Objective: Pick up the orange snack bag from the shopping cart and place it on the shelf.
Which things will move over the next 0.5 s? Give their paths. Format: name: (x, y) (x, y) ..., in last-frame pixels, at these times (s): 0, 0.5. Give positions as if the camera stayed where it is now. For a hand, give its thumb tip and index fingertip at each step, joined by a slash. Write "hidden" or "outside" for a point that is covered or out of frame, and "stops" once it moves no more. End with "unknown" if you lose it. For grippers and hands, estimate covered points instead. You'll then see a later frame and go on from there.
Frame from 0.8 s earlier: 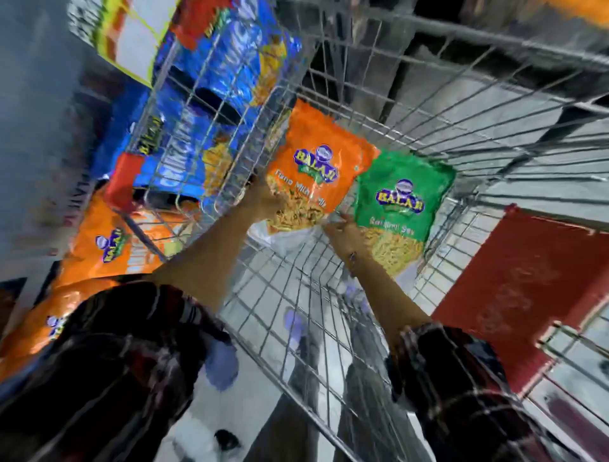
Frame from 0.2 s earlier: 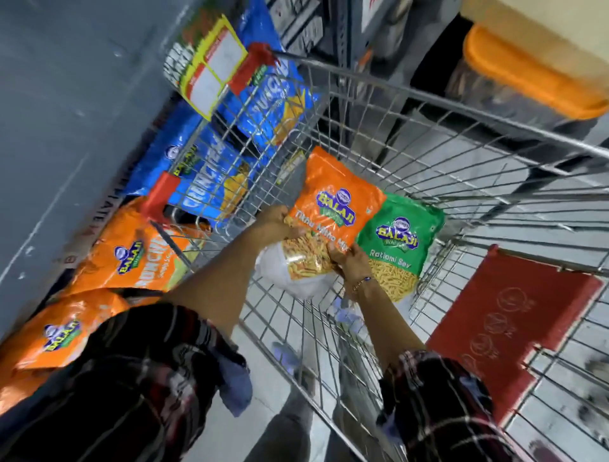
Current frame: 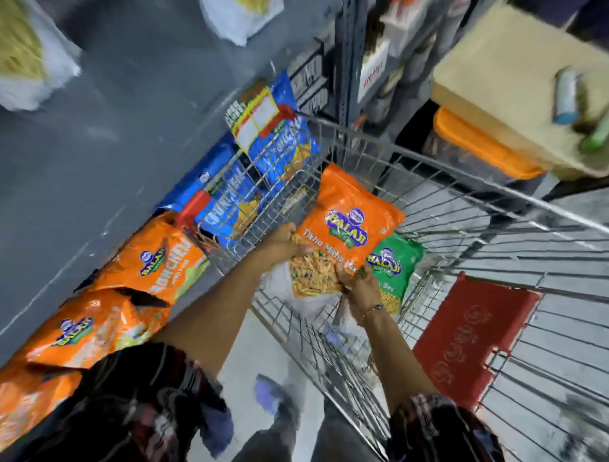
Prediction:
orange Balaji Tikha Mitha Mix bag: (337, 240) (209, 130)
left hand: (313, 252)/(305, 241) (196, 203)/(168, 148)
right hand: (335, 270)/(346, 258) (251, 192)/(250, 140)

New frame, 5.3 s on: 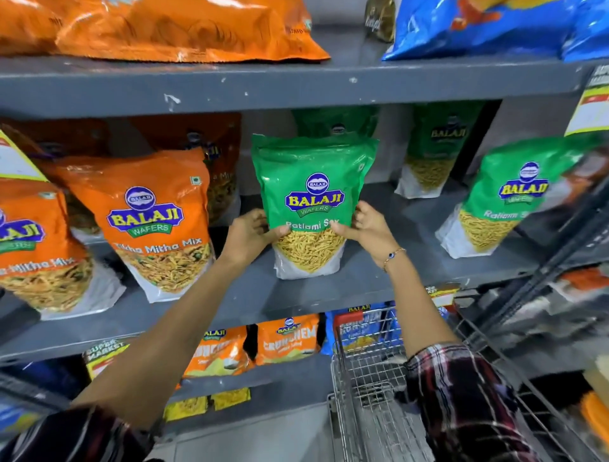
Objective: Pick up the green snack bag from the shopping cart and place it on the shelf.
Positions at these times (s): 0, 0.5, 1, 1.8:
green Balaji Ratlami Sev bag: (312, 207) (313, 202) (364, 202) (369, 202)
left hand: (288, 232)/(278, 219) (303, 278)/(286, 237) (349, 273)/(332, 244) (214, 271)/(211, 272)
right hand: (331, 229)/(338, 204) (335, 273)/(335, 245) (379, 267)/(378, 242) (267, 282)/(267, 272)

